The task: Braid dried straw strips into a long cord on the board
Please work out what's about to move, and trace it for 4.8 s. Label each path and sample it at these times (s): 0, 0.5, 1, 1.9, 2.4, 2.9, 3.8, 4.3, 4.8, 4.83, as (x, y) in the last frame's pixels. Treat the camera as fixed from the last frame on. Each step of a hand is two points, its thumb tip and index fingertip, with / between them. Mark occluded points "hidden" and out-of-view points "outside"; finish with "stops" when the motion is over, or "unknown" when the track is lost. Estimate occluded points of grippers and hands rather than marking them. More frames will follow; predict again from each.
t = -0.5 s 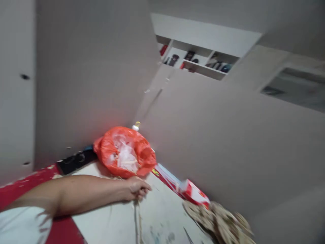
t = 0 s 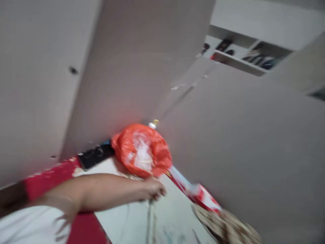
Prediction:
braided straw cord: (154, 224) (152, 230) (153, 229) (153, 237) outside outside stops
left hand: (171, 193)/(163, 191) (170, 194)/(166, 193) (176, 198)/(170, 198) (168, 197)/(171, 195) (195, 215)/(188, 201) (195, 214)/(186, 214) (191, 213)/(181, 213) (184, 199)/(177, 201) (176, 184)/(172, 185) (177, 184)/(172, 185)

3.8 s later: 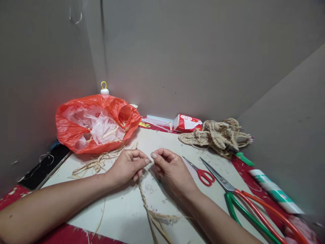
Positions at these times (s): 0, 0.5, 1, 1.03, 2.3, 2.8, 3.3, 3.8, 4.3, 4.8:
left hand: (152, 159)/(148, 164) (145, 150)/(141, 156) (134, 141)/(129, 145) (134, 140)/(129, 146) (136, 137)/(131, 139) (152, 158)/(147, 165) (152, 157)/(144, 168) (141, 141)/(143, 146) (141, 142)/(136, 151) (143, 146)/(141, 147)
right hand: (152, 153)/(154, 160) (161, 146)/(160, 153) (165, 144)/(167, 146) (167, 144)/(168, 144) (154, 152)/(162, 162) (153, 153)/(160, 163) (160, 148)/(164, 155) (152, 152)/(158, 160) (153, 152)/(157, 157) (215, 126)/(214, 127)

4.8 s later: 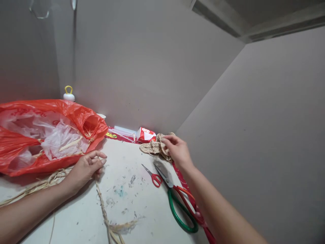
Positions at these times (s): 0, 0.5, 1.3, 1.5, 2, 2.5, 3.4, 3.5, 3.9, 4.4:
left hand: (108, 159)/(105, 160) (109, 164)/(108, 162) (110, 167)/(108, 169) (110, 167)/(108, 170) (110, 168)/(108, 171) (114, 169)/(114, 170) (133, 163)/(126, 166) (130, 156)/(124, 159) (167, 123)/(163, 131) (157, 120)/(156, 114)
right hand: (162, 140)/(162, 141) (161, 157)/(160, 159) (163, 153)/(163, 155) (175, 143)/(173, 145) (226, 133)/(225, 133) (187, 176)/(187, 185) (229, 163)/(238, 179) (244, 162)/(252, 179) (293, 178)/(282, 194) (252, 178)/(245, 194)

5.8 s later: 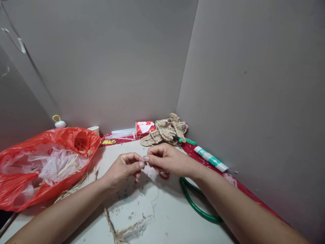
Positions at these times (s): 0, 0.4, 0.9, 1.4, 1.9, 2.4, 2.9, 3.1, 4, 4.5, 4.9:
thin beige thread: (151, 182) (158, 187) (146, 179) (142, 157) (149, 154) (175, 144) (215, 129) (209, 124) (152, 129) (129, 152) (124, 156)
left hand: (146, 164)/(144, 164) (146, 165)/(144, 167) (144, 161)/(143, 164) (137, 156)/(136, 161) (140, 160)/(139, 165) (179, 144)/(170, 158) (175, 147)/(172, 157) (162, 148)/(159, 157) (114, 144)/(113, 151) (94, 147)/(95, 154) (91, 154)/(93, 163)
right hand: (143, 159)/(154, 168) (141, 160)/(153, 169) (144, 157)/(153, 165) (148, 149)/(152, 159) (157, 143)/(164, 156) (190, 138)/(189, 158) (292, 78)/(310, 92) (283, 78)/(303, 87) (191, 117)/(196, 123) (156, 145)/(161, 152) (147, 148)/(153, 153)

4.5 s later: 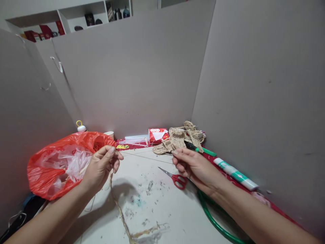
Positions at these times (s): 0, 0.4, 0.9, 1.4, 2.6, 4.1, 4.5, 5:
thin beige thread: (146, 157) (141, 161) (148, 165) (148, 161) hidden (150, 149) (147, 152) (156, 166)
left hand: (115, 149)/(115, 156) (113, 156)/(114, 164) (119, 171)/(119, 178) (120, 174)/(123, 178) (129, 157)/(132, 160) (136, 146)/(123, 156) (133, 145)/(120, 155) (133, 156)/(130, 157)
right hand: (172, 152)/(177, 160) (162, 155)/(168, 160) (176, 158)/(180, 156) unknown

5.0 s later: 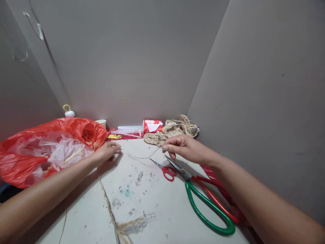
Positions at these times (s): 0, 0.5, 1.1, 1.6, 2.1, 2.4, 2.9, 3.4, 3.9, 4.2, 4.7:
small red scissors: (165, 169) (165, 169) (165, 169) (161, 168) (168, 176) (165, 176) (156, 164) (159, 166) (165, 192) stops
thin beige thread: (147, 157) (155, 155) (163, 153) (161, 150) (154, 147) (154, 149) (153, 149) hidden hidden hidden (133, 152)
left hand: (124, 146)/(120, 147) (164, 140)/(160, 153) (160, 156)/(158, 160) (155, 153)/(152, 158) (148, 146)/(147, 150) (149, 146)/(147, 150) (150, 148)/(149, 152) (151, 148)/(148, 152) (150, 142)/(147, 147) (156, 144)/(150, 151) (123, 137)/(115, 144)
right hand: (161, 148)/(164, 155) (160, 150)/(164, 157) (189, 166)/(186, 162) (172, 173)/(173, 177) (179, 185)/(183, 186) (164, 186)/(178, 191) (160, 162)/(161, 181) (155, 168)/(166, 179) (169, 176)/(168, 174) (137, 165)/(137, 162) (149, 158)/(146, 164)

